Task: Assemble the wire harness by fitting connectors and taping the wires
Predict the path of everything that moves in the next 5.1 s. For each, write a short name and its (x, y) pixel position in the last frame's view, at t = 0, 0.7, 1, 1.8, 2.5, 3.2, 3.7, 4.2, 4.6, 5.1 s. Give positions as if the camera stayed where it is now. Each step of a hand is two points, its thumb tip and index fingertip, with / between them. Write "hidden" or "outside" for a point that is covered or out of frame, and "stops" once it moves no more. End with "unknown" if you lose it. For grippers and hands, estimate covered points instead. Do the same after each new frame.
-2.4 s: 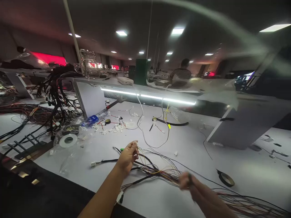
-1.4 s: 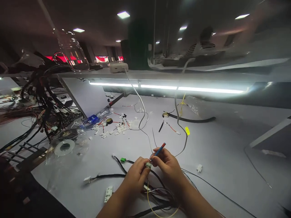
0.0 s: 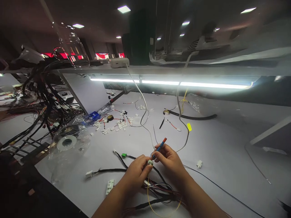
left hand: (151, 166)/(154, 164) (151, 167)/(155, 166) (151, 168)/(155, 165) (152, 168)/(155, 166) (151, 167)/(154, 166) (151, 167)/(154, 168) (151, 168)/(154, 168) (152, 165)/(152, 170) (152, 165)/(152, 171) (154, 165)/(151, 174)
right hand: (155, 152)/(155, 148) (154, 155)/(153, 151) (153, 156)/(153, 152) (153, 157)/(153, 153) (154, 156)/(154, 156) (155, 156)/(154, 157) (152, 158)/(152, 158) (157, 150)/(155, 152) (154, 150)/(153, 147) (154, 151)/(158, 137)

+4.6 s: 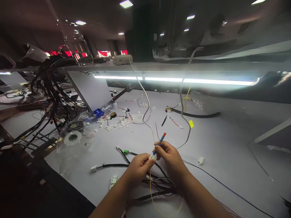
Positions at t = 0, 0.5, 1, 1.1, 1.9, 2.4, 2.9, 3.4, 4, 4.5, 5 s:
multicolored wire harness with connectors: (158, 185) (159, 186) (161, 186) (160, 188) (156, 189) (152, 196) (157, 191) (159, 189) (159, 188) (159, 187) (167, 186)
blue pen-like tool with red end: (160, 142) (159, 144) (133, 136) (132, 134) (143, 148) (140, 143) (159, 135) stops
left hand: (155, 160)/(154, 165) (156, 160)/(153, 168) (137, 143)/(138, 147) (135, 143)/(134, 145) (144, 153)/(143, 151) unknown
right hand: (156, 146)/(155, 143) (156, 146)/(161, 133) (153, 149)/(152, 142) (146, 158)/(145, 152) (142, 152)/(141, 147) (138, 154)/(135, 145) (142, 153)/(140, 150) (147, 150)/(145, 152) (147, 150)/(145, 152) (145, 150)/(144, 151) (156, 155)/(158, 159)

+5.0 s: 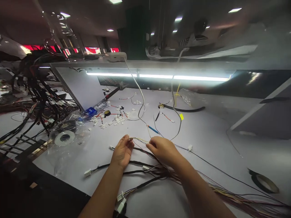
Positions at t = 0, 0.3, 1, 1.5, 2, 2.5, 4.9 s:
multicolored wire harness with connectors: (163, 172) (167, 172) (165, 177) (162, 175) (169, 177) (168, 177) (160, 198)
long thin dark wire: (205, 160) (227, 174) hidden (184, 179) (194, 164) (196, 166) hidden
left hand: (130, 137)/(129, 137) (126, 136)/(129, 135) (124, 137)/(127, 137) (123, 137)/(125, 142) (131, 138)/(133, 143) (134, 140)/(135, 144) (111, 174)/(115, 167)
right hand: (152, 146)/(154, 150) (181, 146)/(181, 145) (151, 132)/(147, 128) (131, 152)/(129, 150) (140, 145)/(138, 146) (139, 146)/(137, 149) (112, 177)/(112, 184)

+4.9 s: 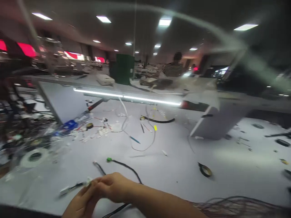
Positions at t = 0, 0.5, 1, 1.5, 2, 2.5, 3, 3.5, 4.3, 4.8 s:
multicolored wire harness with connectors: (139, 197) (142, 195) (144, 192) (147, 190) (145, 191) (134, 198) (134, 198) (122, 205) (131, 194) (131, 194)
black tape roll: (205, 170) (207, 169) (180, 171) (185, 175) (161, 165) (112, 177) (106, 168) (100, 188) (115, 176) (124, 170)
right hand: (97, 186)/(96, 194) (206, 173)/(202, 167) (182, 159)/(179, 158) (186, 180)/(185, 180) (165, 170)/(164, 171) (118, 172)/(117, 179) (104, 174)/(102, 172) (109, 181)/(97, 178) (122, 172)/(120, 163) (127, 172)/(123, 164)

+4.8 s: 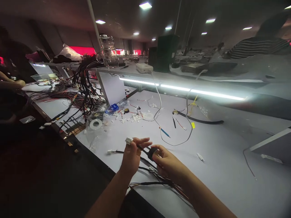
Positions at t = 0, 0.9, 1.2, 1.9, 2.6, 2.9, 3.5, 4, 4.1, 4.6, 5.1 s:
multicolored wire harness with connectors: (159, 176) (162, 174) (161, 174) (146, 176) (147, 182) (145, 177) (145, 178) (146, 173) (146, 173) (147, 173) (150, 171)
black tape roll: (152, 153) (161, 152) (157, 159) (155, 172) (150, 188) (150, 188) hidden hidden hidden hidden hidden
left hand: (134, 142)/(140, 142) (152, 147)/(153, 148) (153, 154)/(155, 153) (141, 167)/(144, 168) (120, 170)/(123, 161) (127, 154)/(130, 153) (130, 141)/(138, 145) (128, 137)/(134, 150) (127, 137)/(134, 150) (129, 136)/(135, 149) (137, 151)/(144, 150)
right hand: (155, 156)/(152, 148) (161, 154)/(157, 149) (159, 161)/(156, 154) (159, 177)/(150, 168) (148, 161)/(147, 164) (143, 165)/(144, 170) (143, 169)/(137, 174) (144, 172)/(139, 163) (145, 170)/(139, 164) (150, 171)/(142, 159) (152, 163)/(146, 159)

